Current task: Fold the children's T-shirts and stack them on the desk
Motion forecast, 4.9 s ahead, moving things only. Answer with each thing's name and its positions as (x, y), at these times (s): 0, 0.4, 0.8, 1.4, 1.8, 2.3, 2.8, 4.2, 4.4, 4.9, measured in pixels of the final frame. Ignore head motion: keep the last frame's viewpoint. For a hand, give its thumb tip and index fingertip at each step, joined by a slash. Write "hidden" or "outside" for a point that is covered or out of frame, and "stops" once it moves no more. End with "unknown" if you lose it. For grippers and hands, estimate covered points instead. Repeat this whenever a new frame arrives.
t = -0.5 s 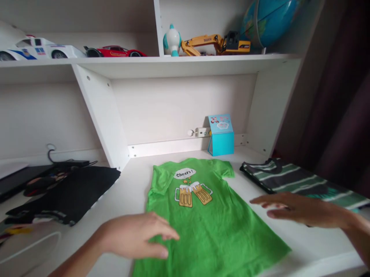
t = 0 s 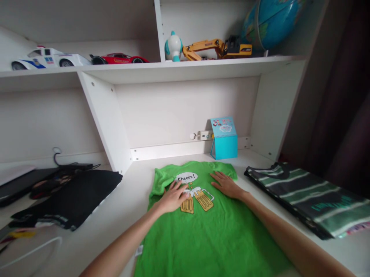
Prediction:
left hand: (188, 193)/(188, 185) (159, 180)/(153, 175) stops

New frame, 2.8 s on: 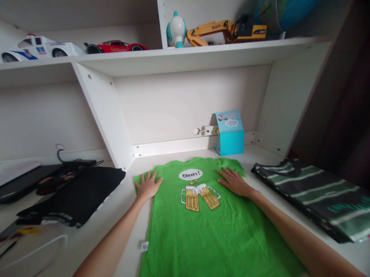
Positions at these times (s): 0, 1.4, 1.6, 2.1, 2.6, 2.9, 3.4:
green children's T-shirt with beer mug print: (208, 219) (209, 218) (209, 219) (208, 217) (204, 211) (204, 207) (207, 208)

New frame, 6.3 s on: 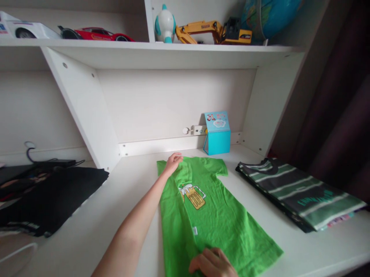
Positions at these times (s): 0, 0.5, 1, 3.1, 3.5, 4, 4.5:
green children's T-shirt with beer mug print: (208, 215) (208, 217) (202, 214) (214, 245) (207, 219) (206, 222) (205, 224)
left hand: (182, 156)/(182, 155) (172, 175)/(168, 168) (172, 175)/(170, 167) (213, 213)/(209, 216) (175, 179)/(179, 173) (165, 168)/(164, 162) (167, 171)/(169, 169)

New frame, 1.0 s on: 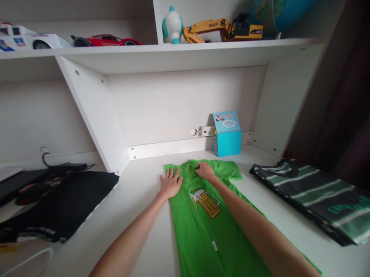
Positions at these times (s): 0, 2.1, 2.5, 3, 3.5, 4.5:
green children's T-shirt with beer mug print: (215, 219) (230, 253) (222, 225) (222, 229) (220, 231) (213, 227)
left hand: (181, 177)/(178, 169) (239, 223)/(233, 226) (186, 182)/(189, 176) (174, 170)/(173, 164) (177, 173)/(179, 171) (178, 179)/(177, 174)
right hand: (197, 168)/(198, 168) (227, 167)/(229, 164) (226, 163)/(228, 162) (199, 161)/(196, 157) (224, 213)/(224, 202) (190, 172)/(188, 167)

